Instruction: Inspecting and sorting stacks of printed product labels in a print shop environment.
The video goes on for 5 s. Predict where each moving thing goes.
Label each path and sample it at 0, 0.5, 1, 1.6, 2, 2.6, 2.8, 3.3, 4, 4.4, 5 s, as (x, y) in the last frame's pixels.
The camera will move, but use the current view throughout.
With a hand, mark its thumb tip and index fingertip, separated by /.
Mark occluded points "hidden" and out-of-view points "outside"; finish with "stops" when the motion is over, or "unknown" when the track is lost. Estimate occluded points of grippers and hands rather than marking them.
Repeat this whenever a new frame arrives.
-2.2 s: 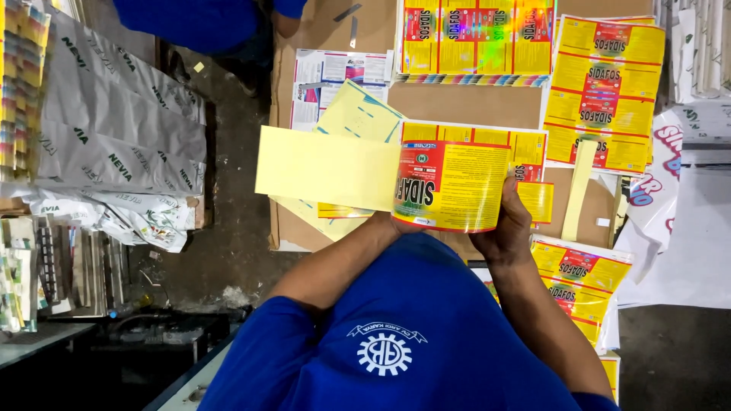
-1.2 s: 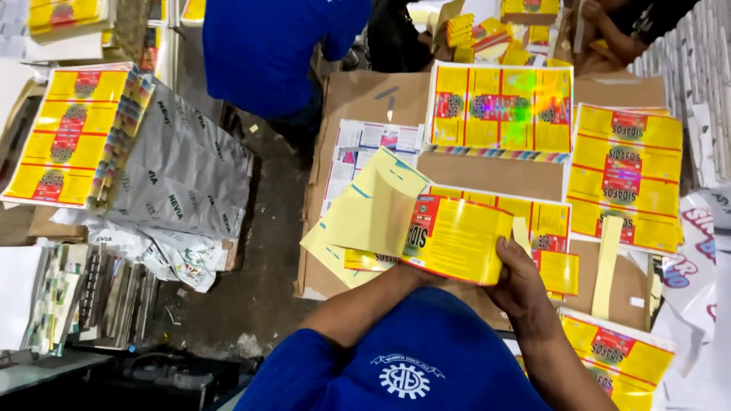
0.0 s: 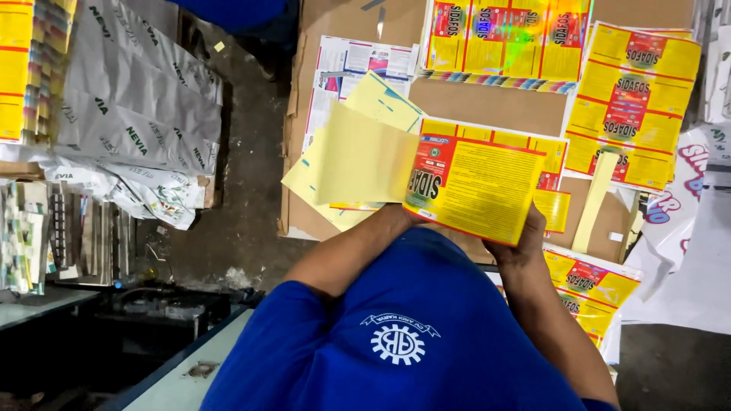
stack of yellow and red SIDAFOS labels: (459, 184) (457, 186) (463, 187) (462, 189) (465, 194) (460, 193) (463, 192) (466, 198) (462, 194) (463, 195) (472, 197)
left hand: (433, 158)/(465, 164) (439, 159)/(474, 165) (444, 165)/(472, 169) (447, 173)/(472, 177) (445, 168)/(472, 172) (446, 177)/(472, 179) (447, 174)/(474, 177) (450, 168)/(480, 174) (438, 171)/(467, 170) (445, 169)/(476, 173) (452, 176)/(474, 179)
right hand: (521, 190)/(496, 173) (526, 188)/(512, 165) (531, 191)/(509, 172) (537, 184)/(508, 164) (527, 191)/(506, 171) (531, 187)/(504, 167) (527, 191)/(503, 173) (512, 201)/(502, 183) (532, 187)/(504, 168) (536, 189)/(510, 167) (548, 189)/(521, 169)

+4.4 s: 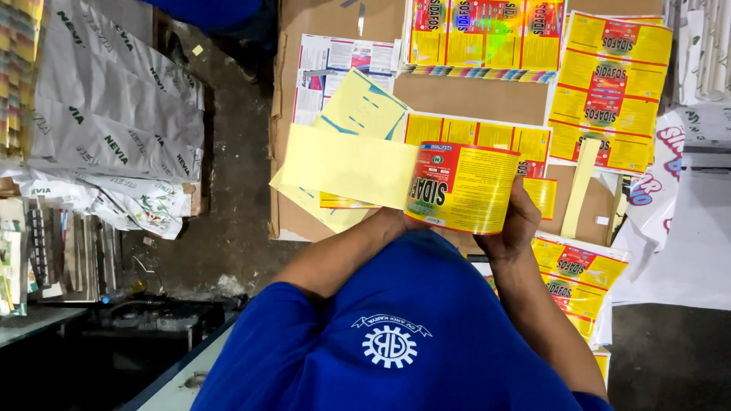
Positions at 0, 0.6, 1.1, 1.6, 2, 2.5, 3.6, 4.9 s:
stack of yellow and red SIDAFOS labels: (450, 187) (459, 188) (454, 188) (456, 188) (464, 190) (446, 184) (459, 186) (459, 173)
left hand: (431, 162)/(462, 164) (439, 168)/(460, 170) (436, 162)/(466, 169) (436, 165)/(462, 170) (441, 168)/(464, 175) (455, 180)/(476, 170) (442, 172)/(463, 168) (430, 150)/(447, 148)
right hand: (522, 178)/(495, 157) (534, 177)/(506, 158) (509, 182)/(487, 163) (526, 178)/(499, 159) (508, 184)/(492, 165) (506, 173)/(478, 158) (519, 179)/(495, 163) (529, 174)/(506, 155)

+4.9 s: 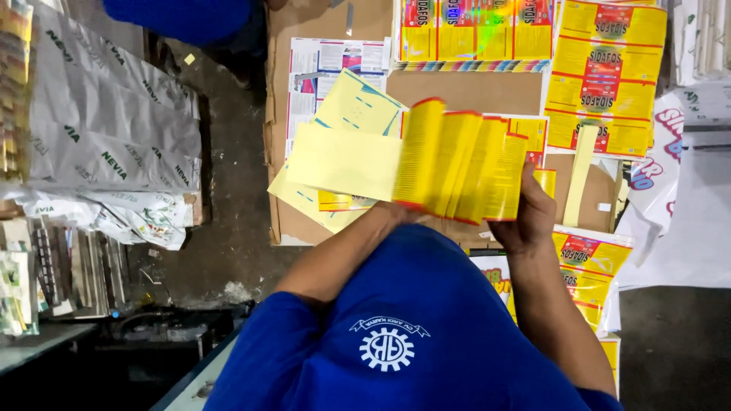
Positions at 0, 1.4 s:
stack of yellow and red SIDAFOS labels: (455, 169) (490, 192)
left hand: (424, 147)/(441, 144) (440, 174)/(434, 162)
right hand: (525, 167)/(501, 148) (539, 214)/(543, 201)

